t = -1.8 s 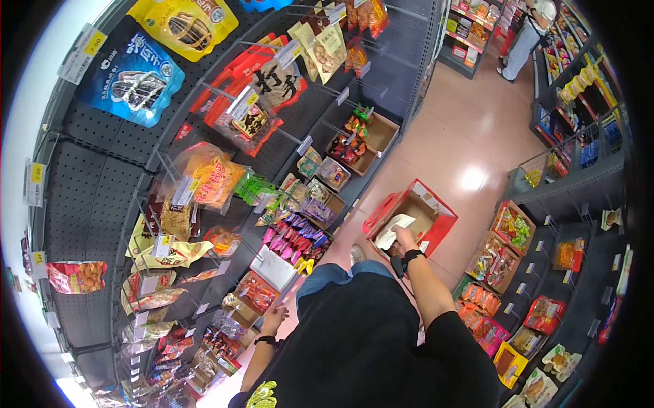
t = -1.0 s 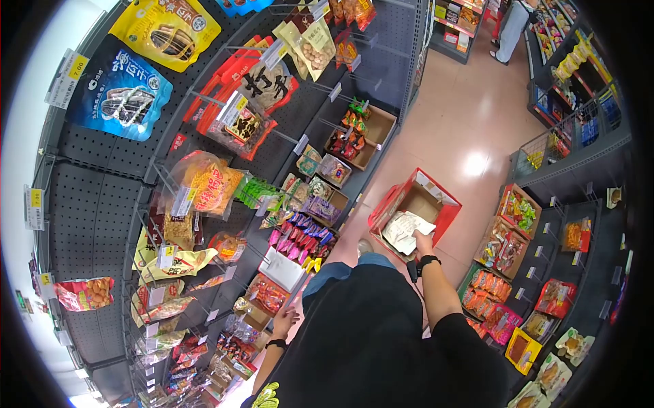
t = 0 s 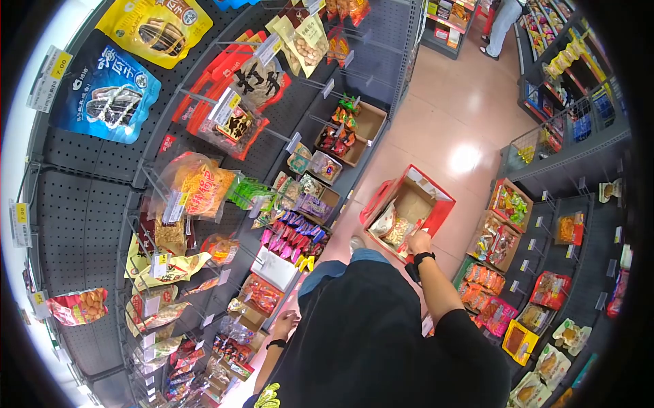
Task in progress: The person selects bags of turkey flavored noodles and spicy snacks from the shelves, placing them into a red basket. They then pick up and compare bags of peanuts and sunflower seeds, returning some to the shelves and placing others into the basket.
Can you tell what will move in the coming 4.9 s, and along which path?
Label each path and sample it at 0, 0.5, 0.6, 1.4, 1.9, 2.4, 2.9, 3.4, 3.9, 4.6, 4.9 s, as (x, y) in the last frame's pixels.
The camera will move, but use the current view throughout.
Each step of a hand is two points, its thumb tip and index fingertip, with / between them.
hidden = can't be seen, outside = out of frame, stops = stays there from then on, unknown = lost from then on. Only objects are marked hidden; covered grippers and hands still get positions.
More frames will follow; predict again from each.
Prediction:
dark blue sunflower seed bag: (106, 94) (106, 94) (106, 94) (106, 94) (110, 99) (116, 105) (164, 172) (274, 277) (272, 291) (278, 281) (284, 279)
yellow sunflower seed bag: (154, 28) (154, 28) (154, 28) (154, 28) (154, 28) (154, 28) (154, 28) (154, 28) (153, 23) (168, 14) (177, 22)
left hand: (294, 314)/(295, 311) (296, 312)/(296, 309) (296, 312)/(297, 309) (266, 259)/(264, 249) (75, 136)/(64, 139) (59, 128)/(63, 117) (88, 203)/(92, 179) (237, 288)/(237, 276) (237, 302)/(237, 292) (247, 288)/(247, 279) (249, 283)/(250, 273)
right hand: (413, 231)/(415, 236) (405, 231)/(411, 232) (405, 230)/(411, 232) (402, 235)/(407, 238) (404, 235)/(405, 234) (409, 231)/(410, 233) (384, 164)/(387, 170) (214, 20)/(218, 11) (183, 17)/(187, 16) outside outside

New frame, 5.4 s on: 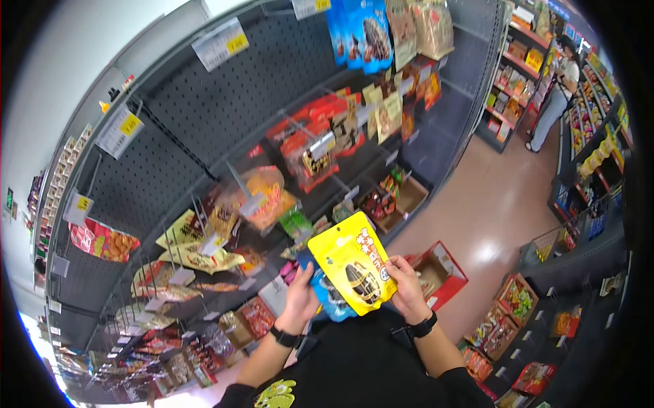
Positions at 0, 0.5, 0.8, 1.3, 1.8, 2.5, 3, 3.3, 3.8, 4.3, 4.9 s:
dark blue sunflower seed bag: (325, 291) hidden hidden hidden (443, 256) (439, 264) (430, 271) (430, 271) (430, 271) hidden hidden
yellow sunflower seed bag: (353, 263) (359, 282) (362, 297) (394, 320) (439, 276) (429, 269) (423, 274) stops
left hand: (311, 265)/(319, 257) (340, 267)/(346, 262) (358, 278)/(358, 272) (412, 310)/(414, 298) (371, 286)/(372, 279) (294, 341)/(292, 343) (291, 337)/(291, 338) (296, 335)/(297, 337) (297, 321)/(298, 321) (301, 338)/(302, 339) (302, 334)/(305, 335)
right hand: (388, 263)/(386, 264) (387, 287)/(387, 288) (395, 295)/(402, 275) (420, 313)/(423, 306) (456, 278)/(456, 283) (440, 268)/(442, 272) (435, 282)/(438, 276) (428, 311)/(436, 313) (416, 317)/(419, 323) stops

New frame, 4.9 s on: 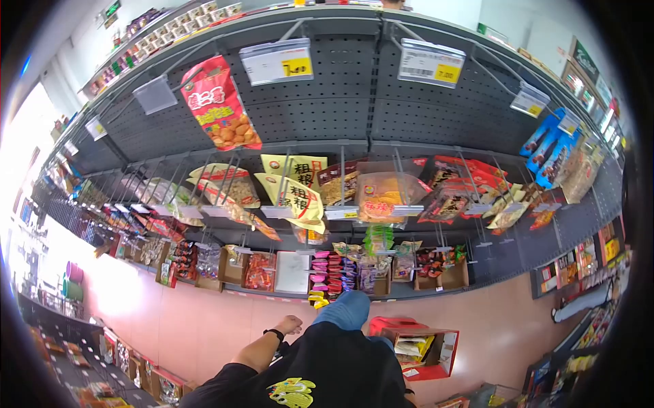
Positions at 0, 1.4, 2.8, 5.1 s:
left hand: (302, 321)/(302, 323) (320, 301)/(317, 303) (293, 313)/(291, 311) unknown
right hand: (390, 374)/(386, 379) (357, 398)/(351, 400) (361, 398)/(352, 399) unknown

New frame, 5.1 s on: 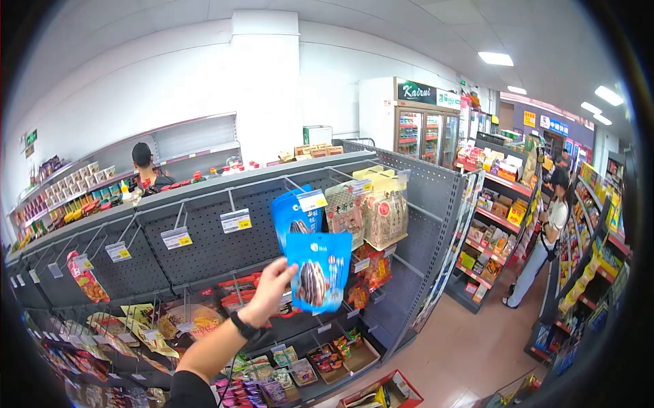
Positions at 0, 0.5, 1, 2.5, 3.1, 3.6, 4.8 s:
bright blue sunflower seed bag: hidden (292, 382) (262, 384) (243, 370) (220, 347) (212, 342) hidden
bright blue sunflower seed bag: (298, 214) (298, 214) (301, 218) (316, 243) (249, 331) (240, 335) (213, 358)

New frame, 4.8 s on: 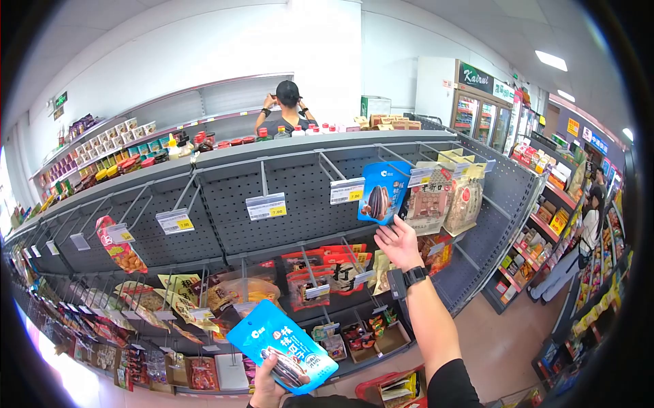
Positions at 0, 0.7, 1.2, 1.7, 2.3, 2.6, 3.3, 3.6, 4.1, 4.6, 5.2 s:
bright blue sunflower seed bag: hidden hidden hidden (319, 350) (322, 335) (353, 359) (428, 385) (432, 382) (432, 381) (431, 380) (435, 374)
bright blue sunflower seed bag: (383, 194) (393, 201) (407, 229) (347, 321) (345, 314) (376, 342) hidden hidden hidden hidden hidden
left hand: (272, 357)/(279, 342) (269, 362)/(274, 345) (283, 360)/(285, 346) (306, 361)/(316, 349) (313, 353)/(315, 335) (343, 374)/(353, 356) (419, 390)/(415, 390) (422, 385)/(417, 389) (431, 379)/(421, 379) (417, 389)/(408, 377) (405, 388)/(404, 381)
right hand: (397, 218)/(388, 222) (405, 229)/(398, 227) (425, 258)/(414, 257) (360, 352)/(358, 347) (357, 349)/(370, 333) (365, 366)/(370, 357) (433, 387)/(432, 386) (431, 384)/(429, 385) (432, 385)/(431, 389) (430, 384)/(430, 388) (403, 401)/(421, 387)

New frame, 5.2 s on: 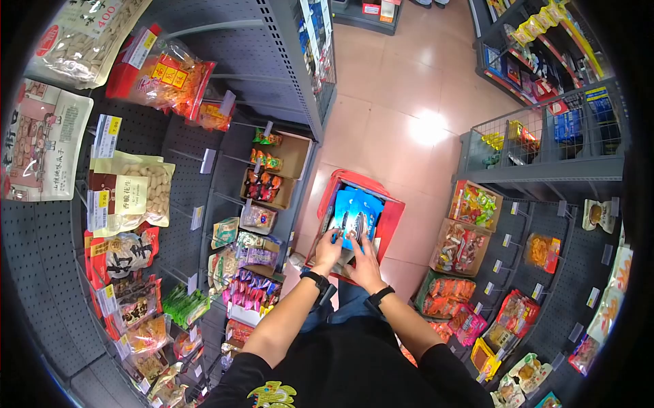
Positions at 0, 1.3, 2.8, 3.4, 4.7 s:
bright blue sunflower seed bag: (355, 216) (313, 324) (313, 324) (313, 324) hidden
beige and pink illustrated seed bag: (43, 142) (36, 135) hidden (173, 323) (354, 230)
left hand: (340, 239)/(332, 227) (242, 319)/(243, 316) (198, 349)/(199, 341) (201, 372)/(166, 339) (265, 335)/(267, 326)
right hand: (350, 265)/(354, 235) (37, 130)/(49, 83) unknown

